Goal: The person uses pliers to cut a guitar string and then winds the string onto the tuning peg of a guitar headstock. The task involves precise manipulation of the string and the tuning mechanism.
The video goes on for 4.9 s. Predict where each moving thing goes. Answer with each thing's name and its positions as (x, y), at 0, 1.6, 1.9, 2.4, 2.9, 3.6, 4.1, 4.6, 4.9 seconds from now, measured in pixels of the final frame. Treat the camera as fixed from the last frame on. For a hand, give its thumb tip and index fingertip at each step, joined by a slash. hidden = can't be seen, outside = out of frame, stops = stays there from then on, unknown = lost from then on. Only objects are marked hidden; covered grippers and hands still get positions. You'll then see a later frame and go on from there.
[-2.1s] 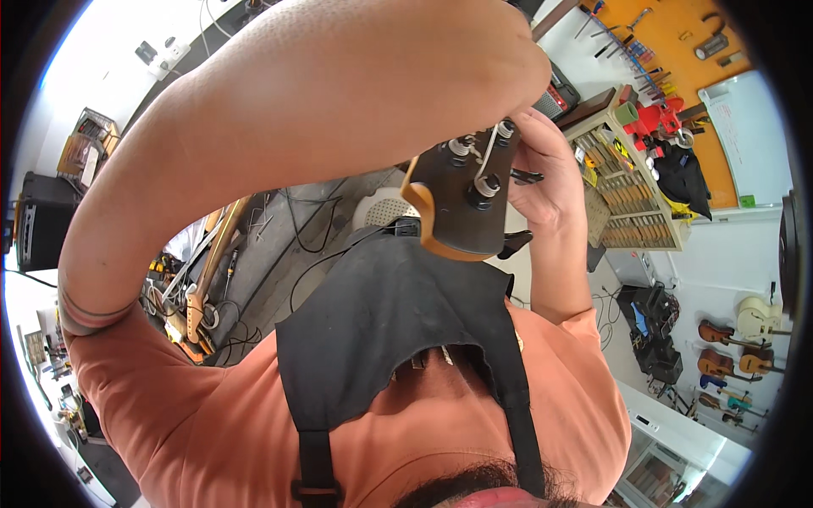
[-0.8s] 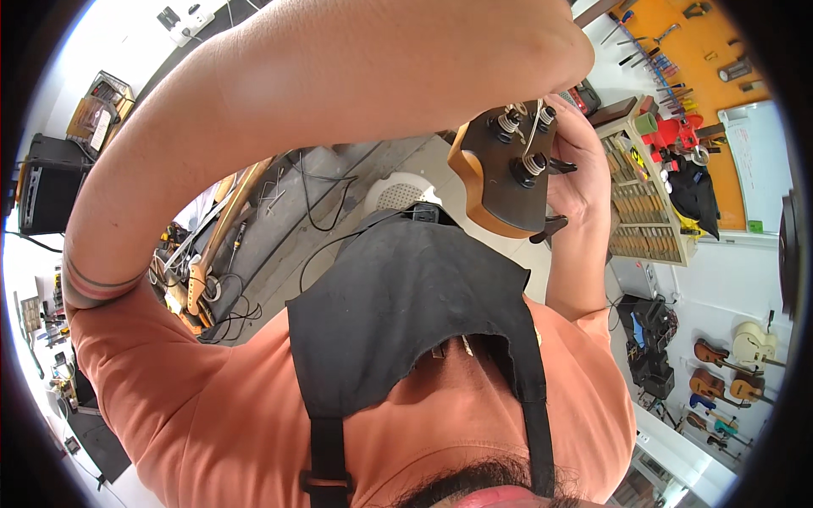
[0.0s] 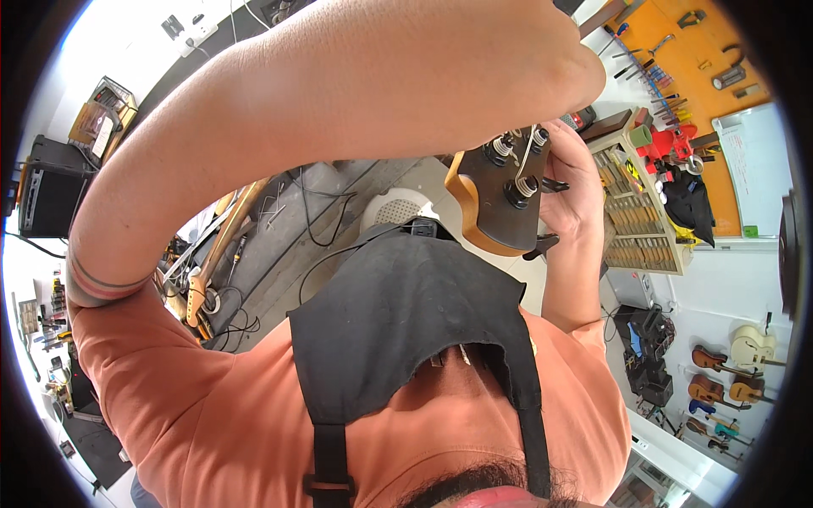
bass guitar with dark headstock: (500, 197) (493, 199) (492, 195) (488, 193) (483, 188) (493, 176) (482, 186) (470, 197) (470, 207)
left hand: (502, 95)/(507, 83) (496, 100)/(520, 72) (491, 113)/(517, 84) (495, 97)/(509, 77) (514, 55)/(512, 37) (469, 18)/(453, 8) (460, 85)/(471, 36) (443, 106)/(440, 76) (437, 130)/(432, 108)
right hand: (548, 113)/(511, 96) (548, 109)/(510, 87) (542, 108)/(506, 89) (541, 106)/(505, 89) (536, 108)/(494, 93) (535, 99)/(496, 84) (532, 99)/(491, 85) (526, 103)/(488, 86) (522, 106)/(483, 91)

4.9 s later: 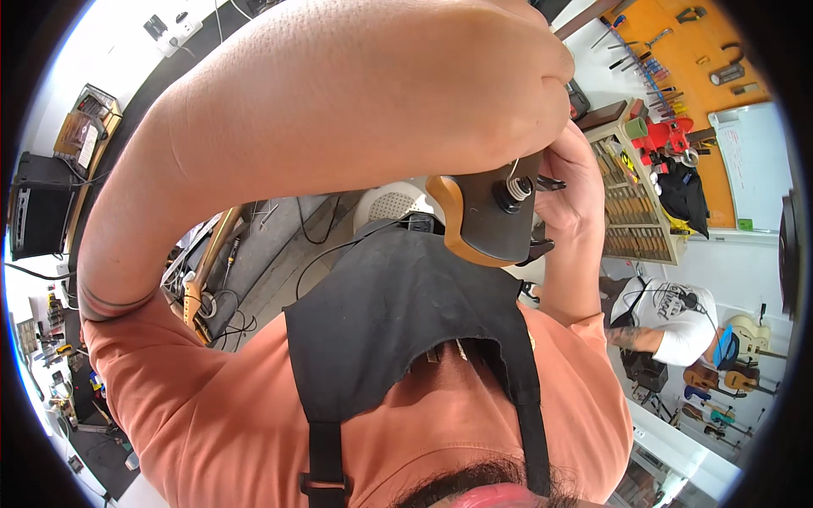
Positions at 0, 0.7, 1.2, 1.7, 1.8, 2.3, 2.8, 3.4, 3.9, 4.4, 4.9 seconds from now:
bass guitar with dark headstock: (490, 207) (499, 188) (506, 185) (502, 186) (499, 189) (489, 188) (492, 175) (496, 177) (496, 187) (501, 191) (493, 190)
left hand: (482, 132)/(480, 108) (517, 110)/(514, 36) (519, 108)/(562, 72) (525, 111)/(531, 85) (531, 109)/(530, 86) (517, 113)/(528, 90) (511, 91)/(542, 70) (522, 131)/(559, 98) (512, 142)/(540, 96) (496, 120)/(498, 97) (488, 120)/(490, 98)
right hand: (545, 104)/(504, 87) (548, 104)/(509, 88) (556, 104)/(517, 86) (557, 101)/(523, 88) (556, 101)/(523, 90) (551, 102)/(520, 96) (548, 103)/(513, 92) (549, 101)/(516, 89) (549, 102)/(516, 92) (551, 106)/(516, 94) (548, 106)/(510, 91)

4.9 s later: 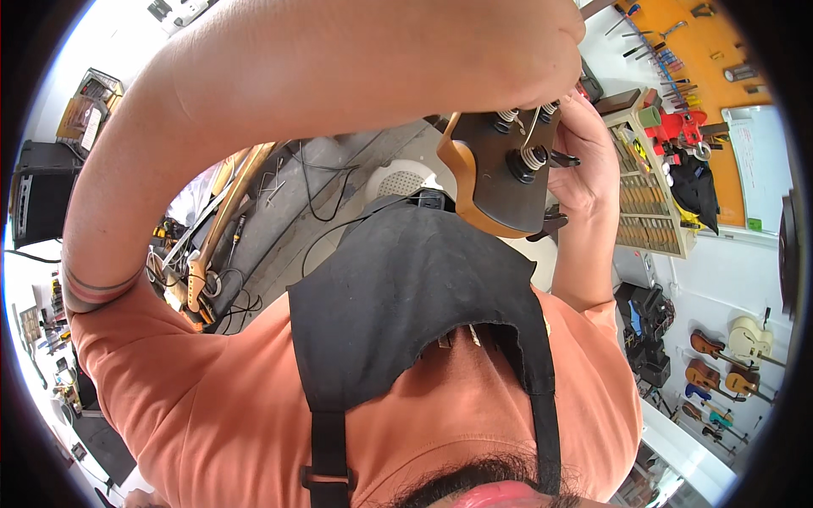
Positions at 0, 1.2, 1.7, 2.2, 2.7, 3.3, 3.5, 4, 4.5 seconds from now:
bass guitar with dark headstock: (500, 168) (500, 153) (501, 155) (498, 165) (494, 183) (480, 182) (483, 175) (483, 164) (488, 167)
left hand: (493, 90)/(495, 66) (508, 59)/(542, 43) (529, 74)/(564, 50) (506, 88)/(555, 46) (463, 105)/(494, 73) (495, 95)/(509, 70) (483, 81)/(511, 65) (520, 85)/(543, 69) (500, 86)/(520, 55)

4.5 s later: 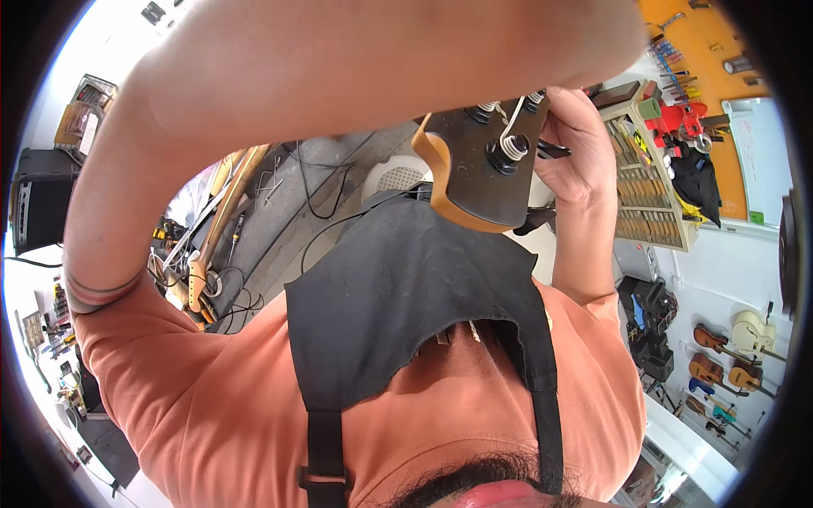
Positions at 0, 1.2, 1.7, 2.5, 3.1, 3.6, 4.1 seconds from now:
bass guitar with dark headstock: (483, 159) (501, 172) (493, 168) (483, 166) (478, 169) (488, 148) (487, 151)
left hand: (488, 72)/(507, 40) (462, 112)/(460, 66) (464, 80)/(463, 55) (431, 97)/(453, 69) (445, 116)/(469, 78) (475, 81)/(496, 57) (479, 53)/(509, 35)
right hand: (550, 70)/(507, 57) (541, 78)/(497, 52) (535, 78)/(494, 58) (535, 80)/(484, 63) (519, 85)/(474, 69) (527, 86)/(487, 70) (532, 82)/(486, 65)

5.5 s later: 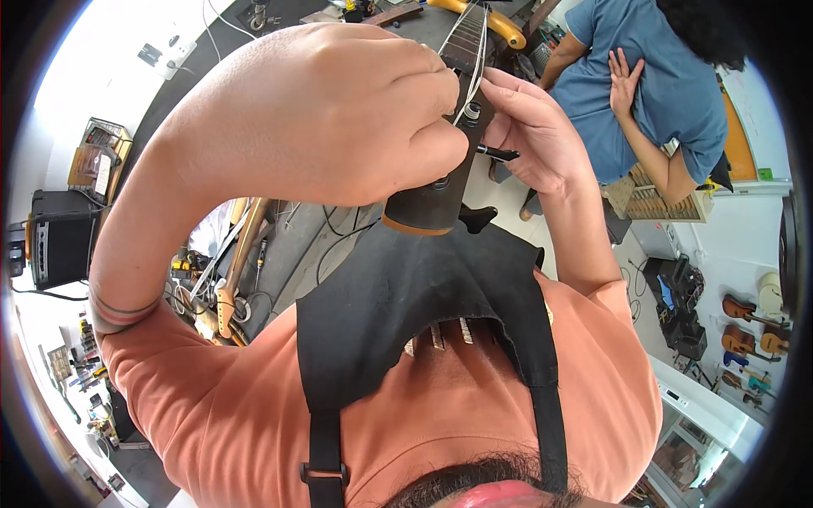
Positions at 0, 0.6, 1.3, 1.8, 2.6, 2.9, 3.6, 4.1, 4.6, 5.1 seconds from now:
bass guitar with dark headstock: (442, 178) (443, 148) (444, 146) (478, 144) (472, 154) (480, 153) (477, 147) (478, 153) (473, 168) (462, 173)
left hand: (380, 149)/(375, 125) (435, 55)/(453, 45) (455, 44)/(484, 29) (404, 84)/(443, 62) (390, 111)/(387, 91) (419, 108)/(426, 83) (460, 75)/(474, 61) (451, 84)/(442, 68) (406, 108)/(394, 95) (378, 139)/(393, 109)
right hand: (497, 77)/(459, 74) (499, 72)/(461, 73) (500, 70)/(463, 67) (509, 75)/(469, 63) (498, 77)/(467, 63) (503, 77)/(463, 62) (506, 76)/(478, 68) (509, 75)/(469, 66) (503, 74)/(466, 70) (496, 75)/(460, 71)

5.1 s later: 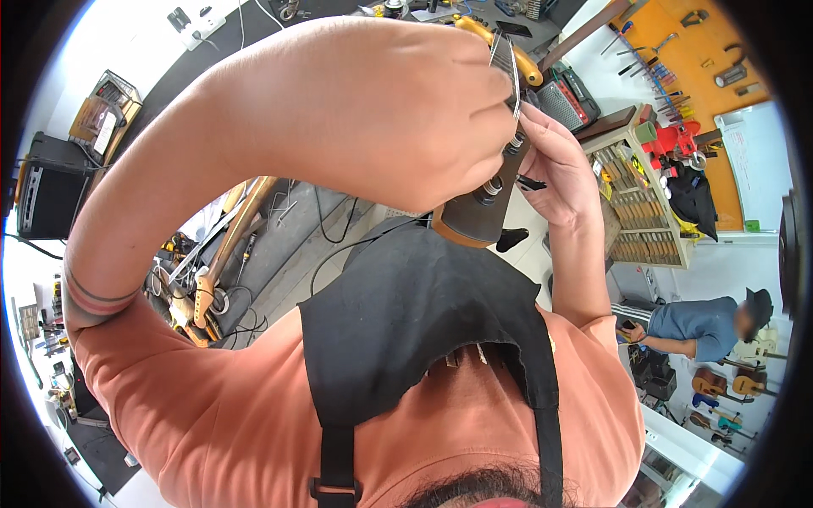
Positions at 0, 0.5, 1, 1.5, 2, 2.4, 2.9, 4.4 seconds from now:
left hand: (431, 150)/(454, 125) (466, 132)/(476, 112) (494, 109)/(500, 95) (501, 122)/(508, 107) (486, 137)/(488, 117) (458, 133)/(456, 115) (487, 137)/(479, 119) (490, 124)/(496, 114)
right hand: (530, 112)/(498, 101) (538, 114)/(503, 102) (551, 116)/(513, 101) (551, 115)/(508, 95) (544, 115)/(509, 104) stops

